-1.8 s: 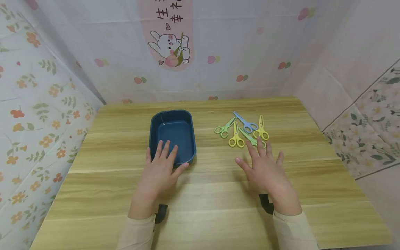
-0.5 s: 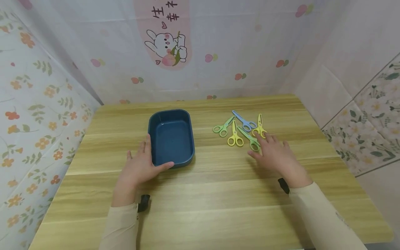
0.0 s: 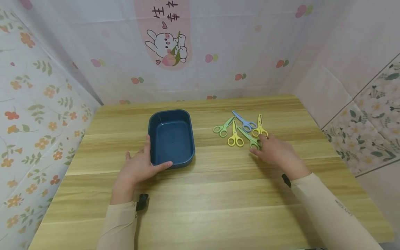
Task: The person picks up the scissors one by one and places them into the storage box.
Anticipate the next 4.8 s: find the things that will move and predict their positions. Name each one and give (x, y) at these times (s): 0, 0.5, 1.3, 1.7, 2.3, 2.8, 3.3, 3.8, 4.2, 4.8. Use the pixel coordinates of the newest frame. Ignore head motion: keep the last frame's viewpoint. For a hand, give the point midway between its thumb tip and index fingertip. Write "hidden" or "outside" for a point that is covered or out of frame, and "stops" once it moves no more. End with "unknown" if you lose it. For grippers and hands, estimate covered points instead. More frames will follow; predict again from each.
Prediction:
green safety scissors: (250, 138) (250, 138) (250, 139) (252, 144) (252, 146) (251, 144) (251, 141) (249, 137) (245, 134) (231, 128)
right hand: (258, 143) (259, 144) (260, 152) (262, 158) (263, 159) (263, 154) (262, 149) (259, 145) (255, 142) (244, 139)

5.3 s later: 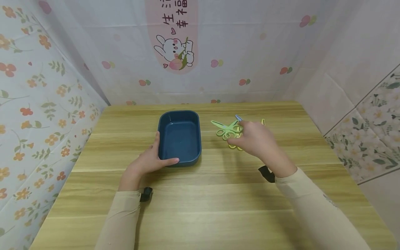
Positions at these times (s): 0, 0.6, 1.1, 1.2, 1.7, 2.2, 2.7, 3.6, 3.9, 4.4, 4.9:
green safety scissors: (226, 128) (213, 123) (200, 127) (198, 129) (186, 140) (183, 145) (184, 149) (181, 149) stops
right hand: (236, 136) (223, 131) (208, 134) (205, 136) (192, 148) (190, 155) (190, 158) (190, 154) (191, 148) (198, 142) (214, 131)

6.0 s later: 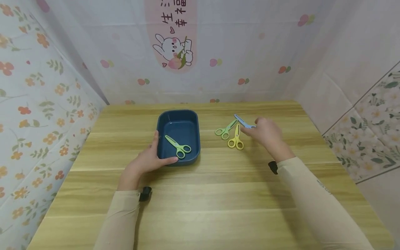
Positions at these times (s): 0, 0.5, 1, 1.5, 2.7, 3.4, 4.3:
right hand: (250, 130) (258, 138) (262, 142) stops

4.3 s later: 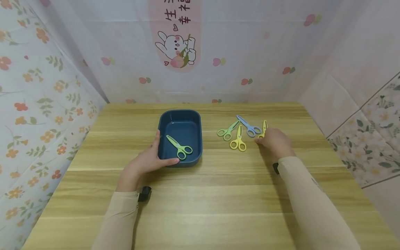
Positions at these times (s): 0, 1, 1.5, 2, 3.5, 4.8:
yellow safety scissors: (264, 131) (267, 130) (264, 114) (245, 103) (186, 133) (184, 135)
right hand: (264, 143) (269, 141) (269, 123) (251, 115) (192, 144) (192, 144)

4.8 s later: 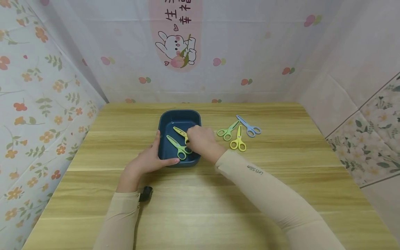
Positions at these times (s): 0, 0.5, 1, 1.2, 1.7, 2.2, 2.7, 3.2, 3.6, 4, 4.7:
right hand: (192, 144) (199, 138) (215, 131) (224, 126) (248, 123) (252, 134) (255, 136) stops

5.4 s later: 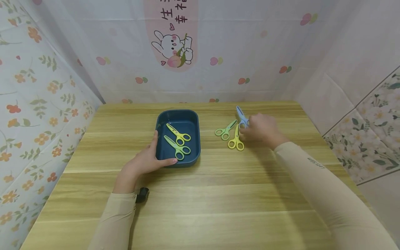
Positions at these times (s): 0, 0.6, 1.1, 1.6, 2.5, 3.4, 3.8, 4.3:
blue safety scissors: (242, 119) (226, 118) (209, 119) (198, 121) (179, 131) (173, 142) stops
right hand: (251, 129) (232, 131) (216, 132) (204, 134) (182, 142) (172, 142) (171, 142) (182, 129)

